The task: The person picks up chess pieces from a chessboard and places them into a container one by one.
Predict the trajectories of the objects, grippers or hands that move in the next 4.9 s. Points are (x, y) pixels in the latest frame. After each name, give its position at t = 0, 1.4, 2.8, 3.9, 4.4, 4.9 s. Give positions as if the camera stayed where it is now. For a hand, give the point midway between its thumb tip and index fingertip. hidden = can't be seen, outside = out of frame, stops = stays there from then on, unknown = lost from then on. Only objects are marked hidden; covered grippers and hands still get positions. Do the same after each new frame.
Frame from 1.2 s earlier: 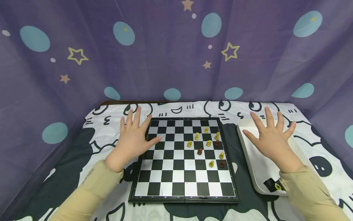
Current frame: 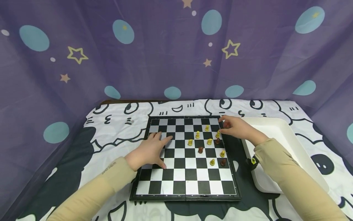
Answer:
tall yellow chess piece: (218, 134) (218, 134) (230, 124) (249, 125) (246, 129) (246, 129)
right hand: (215, 126) (214, 134) (226, 124) (244, 125) (242, 127) (241, 128)

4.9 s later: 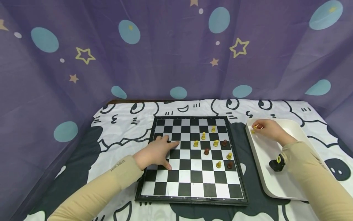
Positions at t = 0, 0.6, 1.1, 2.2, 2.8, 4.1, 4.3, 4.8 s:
right hand: (249, 129) (253, 126) (250, 122) (222, 129) (220, 136) (219, 144) stops

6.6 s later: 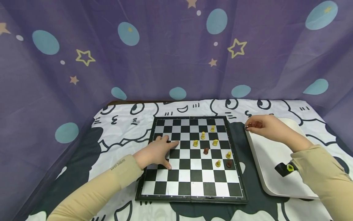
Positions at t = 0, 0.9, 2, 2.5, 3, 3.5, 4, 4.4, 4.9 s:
dark brown chess pawn: (247, 128) (261, 128) (257, 130) stops
right hand: (243, 130) (255, 128) (252, 130) (252, 131) (255, 130) (257, 128) (250, 128) (240, 132) (228, 140)

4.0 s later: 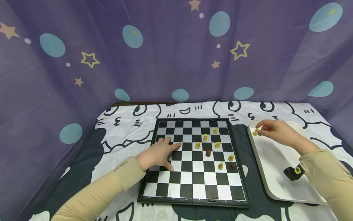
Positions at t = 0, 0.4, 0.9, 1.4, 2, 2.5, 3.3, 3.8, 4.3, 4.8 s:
yellow chess pawn: (231, 158) (231, 158) (231, 158) (231, 158) (231, 158) (231, 157) (230, 152) (231, 145) (239, 137) (255, 127)
right hand: (253, 131) (243, 134) (230, 142) (225, 150) (225, 157) (225, 159) (225, 154) (226, 146) (235, 138) (250, 127)

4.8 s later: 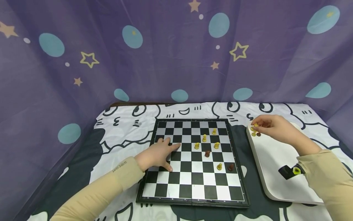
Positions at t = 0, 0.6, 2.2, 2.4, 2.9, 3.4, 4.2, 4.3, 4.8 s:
yellow chess pawn: (254, 128) (267, 127) (265, 133) stops
right hand: (249, 128) (261, 126) (260, 133) (261, 133) (264, 131) (260, 128) (241, 126) (240, 126) (227, 124)

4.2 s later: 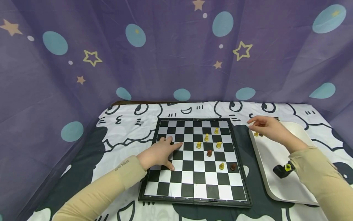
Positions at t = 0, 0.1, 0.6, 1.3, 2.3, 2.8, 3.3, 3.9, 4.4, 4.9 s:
yellow chess pawn: (216, 131) (216, 131) (216, 131) (216, 131) (216, 131) (216, 130) (217, 129) (218, 128) (221, 131) (227, 134)
right hand: (244, 126) (242, 126) (229, 124) (216, 127) (211, 131) (211, 131) (211, 129) (212, 129) (215, 132) (221, 134)

